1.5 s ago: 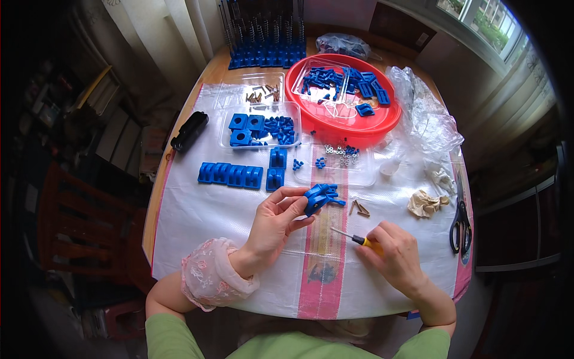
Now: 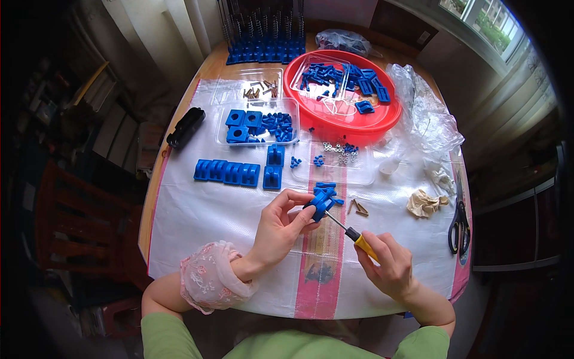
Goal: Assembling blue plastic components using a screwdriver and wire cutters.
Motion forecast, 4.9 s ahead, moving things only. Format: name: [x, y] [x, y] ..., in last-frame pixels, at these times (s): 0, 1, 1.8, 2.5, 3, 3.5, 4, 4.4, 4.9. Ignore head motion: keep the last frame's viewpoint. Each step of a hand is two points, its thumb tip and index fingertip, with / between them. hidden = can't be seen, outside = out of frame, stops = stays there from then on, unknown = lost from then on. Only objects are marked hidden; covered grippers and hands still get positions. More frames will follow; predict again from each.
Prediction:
yellow and black screwdriver: [355, 236] [351, 237] [361, 226] stops
right hand: [360, 247]/[365, 231] [350, 250]/[354, 238] [361, 235]/[365, 223] [364, 232]/[366, 219] [365, 230]/[366, 218] [364, 232]/[368, 217] [363, 237]/[368, 221] [362, 236]/[372, 225] [364, 234]/[370, 225]

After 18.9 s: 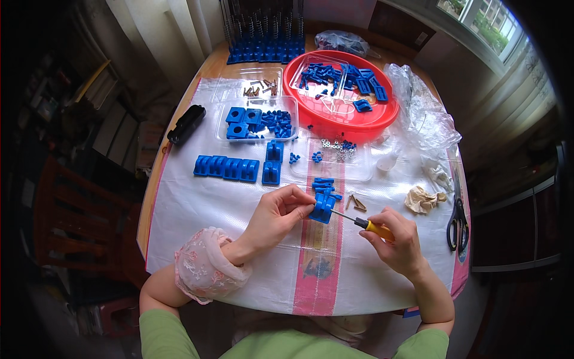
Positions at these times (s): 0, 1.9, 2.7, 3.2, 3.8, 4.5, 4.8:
left hand: [311, 209]/[312, 205] [312, 216]/[313, 207] [314, 213]/[319, 193] [312, 219]/[321, 201] [317, 215]/[319, 194] [312, 212]/[316, 198] [312, 215]/[317, 201]
right hand: [362, 233]/[372, 221] [361, 233]/[360, 232] [360, 240]/[370, 231] [360, 239]/[365, 239] [360, 235]/[370, 226] [357, 239]/[365, 225] [358, 235]/[355, 238]

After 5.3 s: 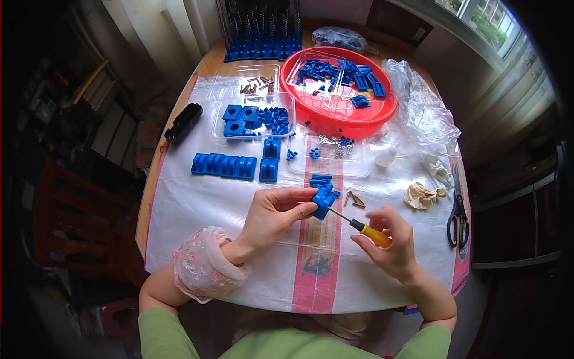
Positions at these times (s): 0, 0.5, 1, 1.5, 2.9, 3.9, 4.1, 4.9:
left hand: [313, 207]/[318, 194] [312, 214]/[316, 200] [311, 209]/[315, 194] [310, 211]/[315, 198] [312, 210]/[314, 197] [315, 221]/[320, 201] [313, 225]/[320, 207] [316, 223]/[321, 197]
right hand: [358, 231]/[366, 221] [357, 237]/[360, 237] [359, 231]/[362, 217] [356, 237]/[360, 232] [356, 232]/[362, 226] [358, 237]/[366, 225] [356, 239]/[359, 232] [358, 236]/[365, 227]

